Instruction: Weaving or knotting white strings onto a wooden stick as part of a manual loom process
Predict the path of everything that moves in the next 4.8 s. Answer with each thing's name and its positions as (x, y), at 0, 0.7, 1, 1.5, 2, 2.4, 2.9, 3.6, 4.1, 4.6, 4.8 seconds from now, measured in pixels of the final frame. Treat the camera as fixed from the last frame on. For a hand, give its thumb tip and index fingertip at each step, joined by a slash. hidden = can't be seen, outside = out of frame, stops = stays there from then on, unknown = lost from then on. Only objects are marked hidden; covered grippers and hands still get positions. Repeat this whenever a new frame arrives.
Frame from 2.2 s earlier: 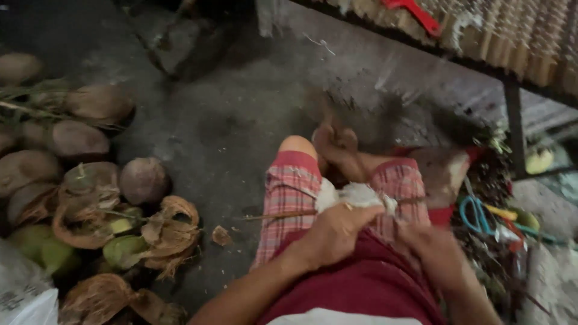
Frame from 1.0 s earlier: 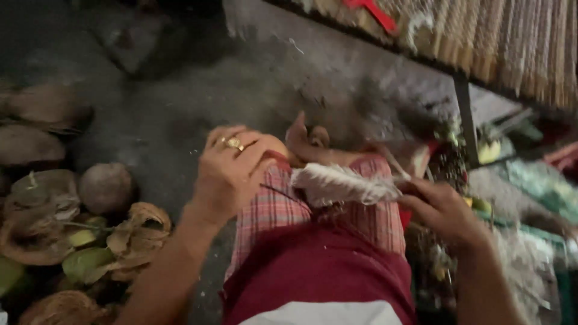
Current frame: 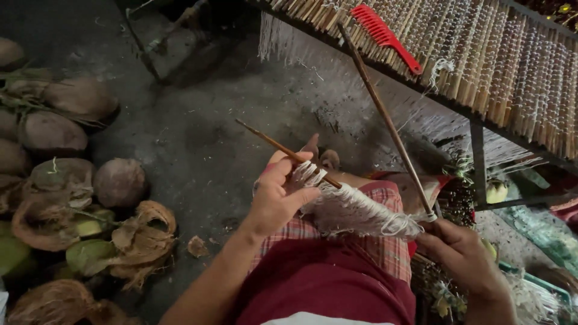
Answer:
wooden stick loaded with white strings: (352, 206) (350, 211) (351, 212) (350, 211) (361, 225) (354, 236) (349, 265) (340, 254) (359, 199) (344, 163) (327, 217)
long brown wooden stick: (387, 122) (384, 130) (384, 131) (377, 132) (394, 148) (391, 179) (342, 210) (348, 199) (394, 184) (349, 202) (337, 207)
small bundle of white strings: (309, 174) (305, 179) (309, 185) (304, 181) (286, 175) (268, 170) (274, 173) (324, 180) (424, 194) (392, 180) (397, 176)
left hand: (318, 191)/(311, 158) (315, 189)/(311, 162) (313, 192)/(317, 166) (329, 196)/(313, 159) (273, 157)/(245, 134) (242, 144)/(251, 151) (262, 145)/(269, 153) (326, 180)/(332, 175) (355, 233)/(364, 222) (319, 243)/(322, 235) (313, 241)/(318, 236)
right hand: (419, 237)/(410, 233) (418, 241)/(410, 242) (420, 242)/(411, 242) (416, 242)/(407, 242) (424, 261)/(419, 253) (419, 268)/(410, 263) (401, 275)/(387, 274) (398, 265)/(402, 279) (427, 195)/(430, 199) (401, 192)/(397, 182) (360, 233)/(363, 232)

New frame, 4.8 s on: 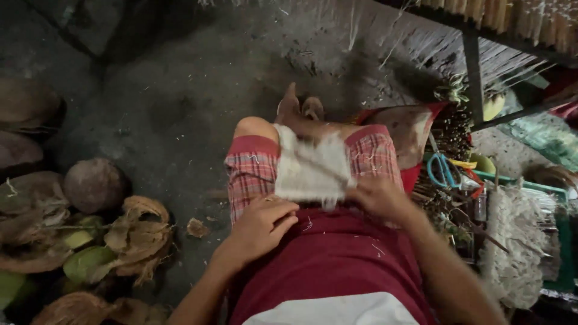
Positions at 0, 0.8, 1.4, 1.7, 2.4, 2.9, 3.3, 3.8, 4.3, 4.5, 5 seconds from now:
wooden stick loaded with white strings: (312, 181) (330, 181) stops
long brown wooden stick: (321, 168) outside (274, 59) (278, 139) (285, 268) (287, 244) stops
small bundle of white strings: (378, 126) (416, 85) (390, 111) (333, 188) (291, 186) (301, 186) (318, 185) (329, 190) (328, 197) (324, 200) (315, 207)
blue-handled scissors: (441, 167) (441, 167) (441, 167) (441, 167) (441, 167) (441, 167) (430, 159) (409, 216) (377, 205) stops
left hand: (296, 217)/(301, 210) (376, 108)/(364, 115) (352, 152)/(369, 181) (328, 149)/(349, 158) (278, 102)/(284, 112) (323, 144)/(315, 166) (341, 162)/(330, 171) (347, 161)/(347, 177) (348, 177)/(352, 184) (349, 176)/(351, 188) (349, 179)/(347, 196)
right hand: (348, 193)/(351, 190) (497, 67)/(486, 46) (423, 104)/(424, 110) (354, 221)/(369, 222) (331, 257)/(346, 261) (408, 176)/(418, 173) (428, 169)/(438, 164) (392, 224)/(393, 191) (360, 232)/(362, 180) (356, 233)/(361, 185) (358, 242)/(363, 189)

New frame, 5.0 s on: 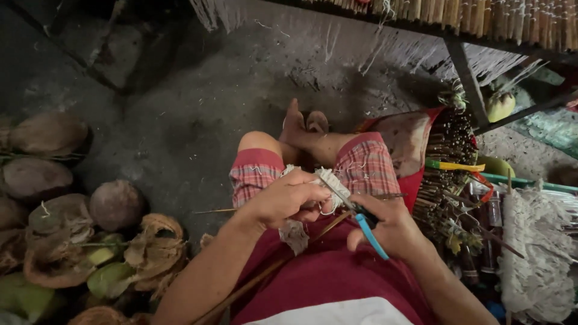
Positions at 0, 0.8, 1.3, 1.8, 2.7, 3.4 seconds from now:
long brown wooden stick: (280, 264) (280, 264) (280, 264) (280, 264) (283, 247) (272, 273)
small bundle of white strings: (298, 221) (295, 227) (295, 227) (295, 229) (301, 223) (314, 238)
blue-handled scissors: (360, 218) (359, 217) (354, 218) (353, 219) (434, 180) (458, 186)
left hand: (329, 193)/(328, 210) (328, 205)/(323, 221) (318, 201)/(326, 209) (314, 204)/(311, 214) (312, 229)/(292, 232) (326, 229)/(313, 233)
right hand: (344, 255)/(348, 203) (344, 251)/(345, 205) (338, 260)/(334, 199) (337, 258)/(333, 200) (435, 180)/(446, 179) (333, 228)/(333, 217)

